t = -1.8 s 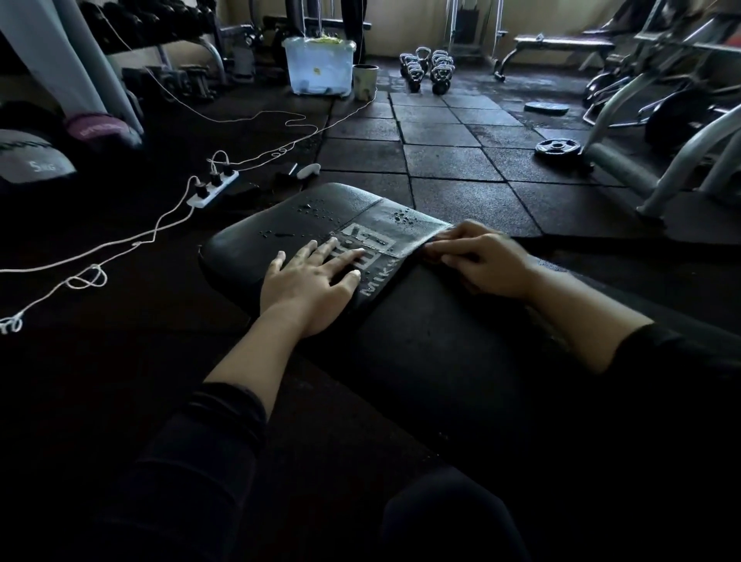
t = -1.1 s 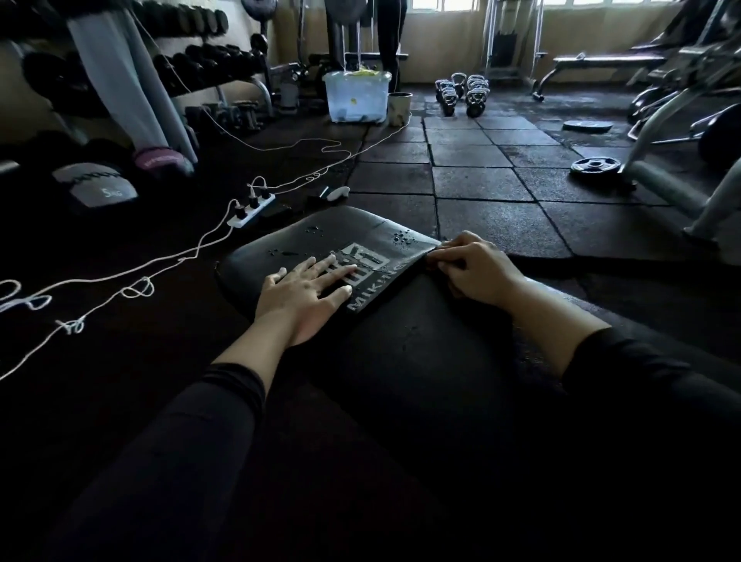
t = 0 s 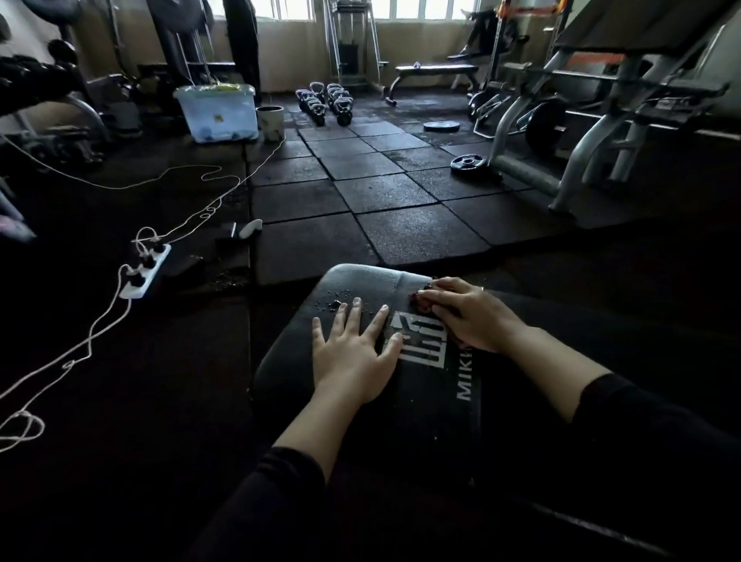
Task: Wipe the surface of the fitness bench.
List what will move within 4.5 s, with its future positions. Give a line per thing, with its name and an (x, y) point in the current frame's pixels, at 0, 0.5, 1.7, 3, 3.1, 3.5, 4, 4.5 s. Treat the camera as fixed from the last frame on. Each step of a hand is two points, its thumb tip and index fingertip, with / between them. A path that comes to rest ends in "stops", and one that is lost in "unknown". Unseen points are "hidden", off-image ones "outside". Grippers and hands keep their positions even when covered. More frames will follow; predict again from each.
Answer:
small reddish-brown cloth: (426, 304) (426, 309) (441, 285) (393, 329) (381, 351) (407, 331) (418, 340) (389, 394)
left hand: (399, 332)/(384, 300) (399, 333)/(381, 302) (390, 327)/(379, 300) (332, 356)/(328, 325) (330, 357)/(327, 327) (329, 357)/(326, 327) stops
right hand: (433, 310)/(418, 292) (430, 322)/(408, 300) (437, 277)/(425, 268) (395, 331)/(382, 306) (386, 355)/(366, 330) (414, 337)/(394, 314) (424, 347)/(404, 321) (401, 403)/(367, 373)

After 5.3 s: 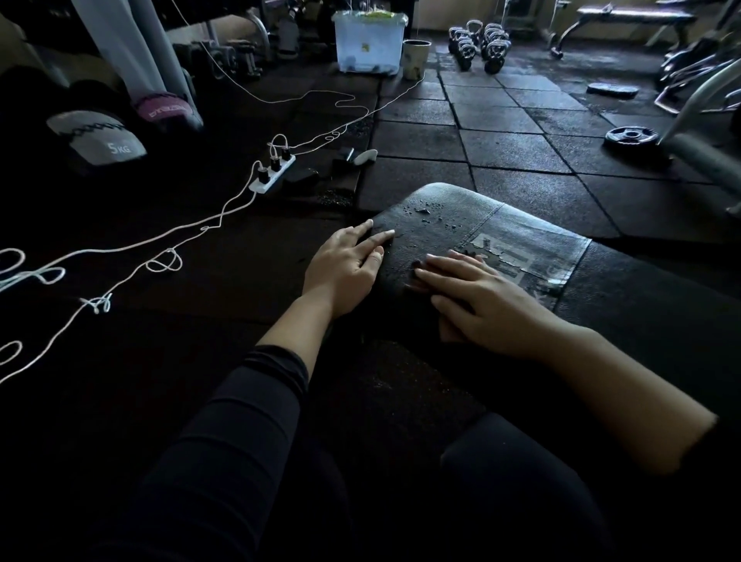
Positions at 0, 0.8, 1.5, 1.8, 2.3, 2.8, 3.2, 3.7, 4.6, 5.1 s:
small reddish-brown cloth: (434, 300) (429, 321) (425, 237) (462, 215) (459, 204) (444, 194) (418, 211) (411, 234) (374, 237) (378, 244)
left hand: (378, 246)/(392, 227) (378, 247)/(391, 227) (390, 221)/(386, 201) (390, 220)/(387, 199) (390, 220)/(387, 199) (390, 220)/(387, 199) (387, 219)/(385, 201) (374, 227)/(376, 210) (359, 237)/(351, 220) (360, 227)/(351, 223)
right hand: (433, 297)/(412, 271) (427, 325)/(399, 293) (418, 223)/(407, 202) (462, 205)/(457, 189) (460, 193)/(450, 180) (441, 184)/(432, 176) (414, 199)/(401, 188) (407, 225)/(386, 214) (371, 221)/(356, 209) (373, 228)/(361, 212)

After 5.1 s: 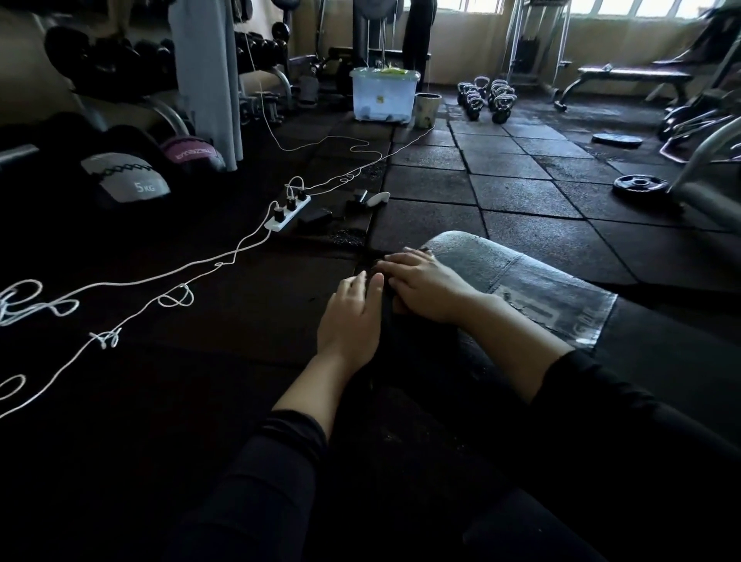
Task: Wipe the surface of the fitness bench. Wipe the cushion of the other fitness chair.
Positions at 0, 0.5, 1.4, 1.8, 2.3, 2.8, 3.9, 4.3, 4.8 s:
small reddish-brown cloth: (394, 292) (423, 294) (387, 294) (410, 295) (413, 300) (411, 309) (390, 302) (486, 125) hidden
left hand: (377, 276)/(367, 270) (415, 273)/(387, 243) (402, 289)/(380, 260) (427, 297)/(417, 265) (428, 302)/(409, 271) (404, 299)/(378, 272) (366, 303)/(351, 288) (398, 132)/(370, 138) unknown
right hand: (389, 276)/(377, 259) (463, 286)/(460, 266) (461, 289)/(459, 267) (482, 285)/(481, 268) (443, 314)/(415, 314) (426, 303)/(411, 284) (402, 311)/(389, 278) (497, 90)/(446, 95) unknown

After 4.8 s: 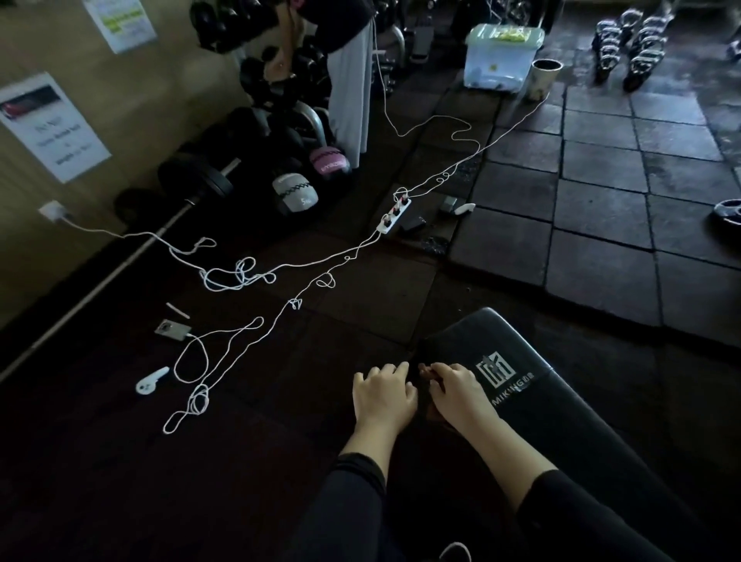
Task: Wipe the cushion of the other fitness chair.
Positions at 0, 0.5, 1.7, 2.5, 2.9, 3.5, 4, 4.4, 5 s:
small reddish-brown cloth: (431, 386) (340, 342) (440, 174) (647, 196) outside outside outside outside outside
left hand: (410, 379)/(402, 358) (317, 332)/(313, 330) (432, 164)/(435, 165) (642, 176)/(644, 183) outside outside outside outside outside
right hand: (432, 377)/(430, 362) (342, 332)/(344, 320) (442, 170)/(445, 172) (656, 191)/(666, 198) outside outside outside outside outside

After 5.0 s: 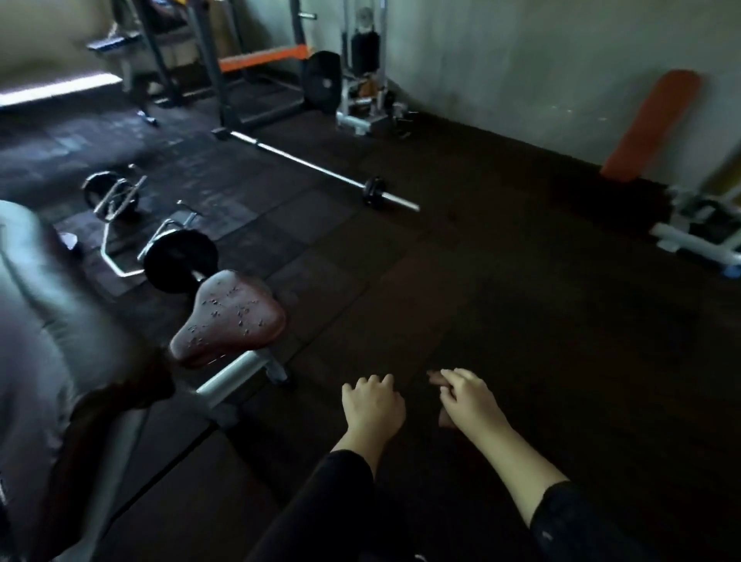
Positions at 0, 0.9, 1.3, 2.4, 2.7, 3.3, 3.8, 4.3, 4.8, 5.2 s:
small reddish-brown cloth: (441, 392) (299, 205) (231, 209) (213, 288) (212, 287) (242, 280) (226, 287) (229, 290) (240, 288) (248, 293)
left hand: (398, 392)/(391, 385) (293, 202)/(288, 203) (236, 212)/(228, 219) (235, 294)/(220, 297) (240, 294)/(225, 300) (245, 313)/(227, 324) stops
right hand: (444, 386)/(443, 367) (299, 199)/(294, 197) (230, 205)/(220, 209) (206, 286)/(196, 290) (208, 284)/(199, 289) (242, 281)/(236, 287) (224, 285)/(215, 291) (227, 289)/(217, 295) (240, 287)/(231, 293) (249, 293)/(238, 303)

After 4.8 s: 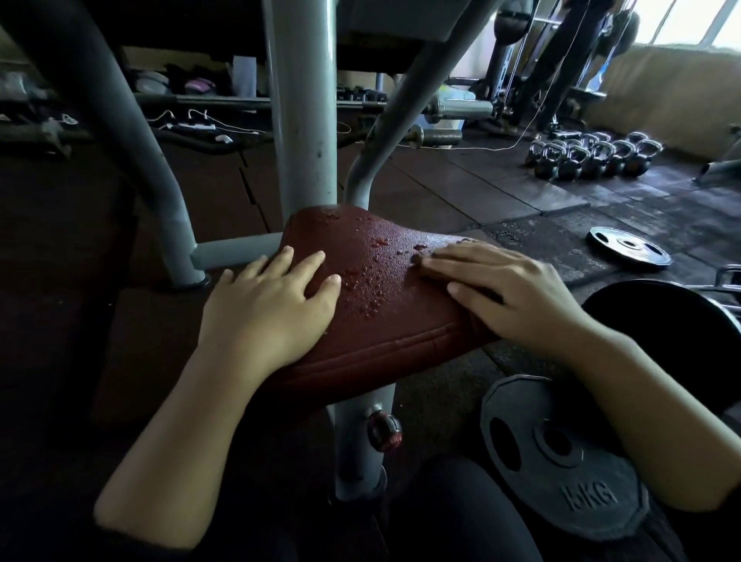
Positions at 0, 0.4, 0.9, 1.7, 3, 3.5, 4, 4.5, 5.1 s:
small reddish-brown cloth: (452, 285) (424, 298) (430, 293) (389, 311) (381, 267) (384, 271) (331, 235) (348, 237) (334, 237)
left hand: (336, 270)/(325, 240) (336, 271)/(326, 240) (334, 269)/(325, 239) (326, 267)/(322, 236) (321, 266)/(323, 237) (325, 269)/(314, 239) (315, 256)/(301, 229) stops
right hand: (451, 278)/(427, 255) (410, 286)/(385, 265) (424, 290)/(400, 271) (372, 297)/(351, 260) (382, 249)/(361, 230) (372, 257)/(337, 236) (321, 225)/(302, 217) (336, 227)/(321, 216) (324, 225)/(311, 213)

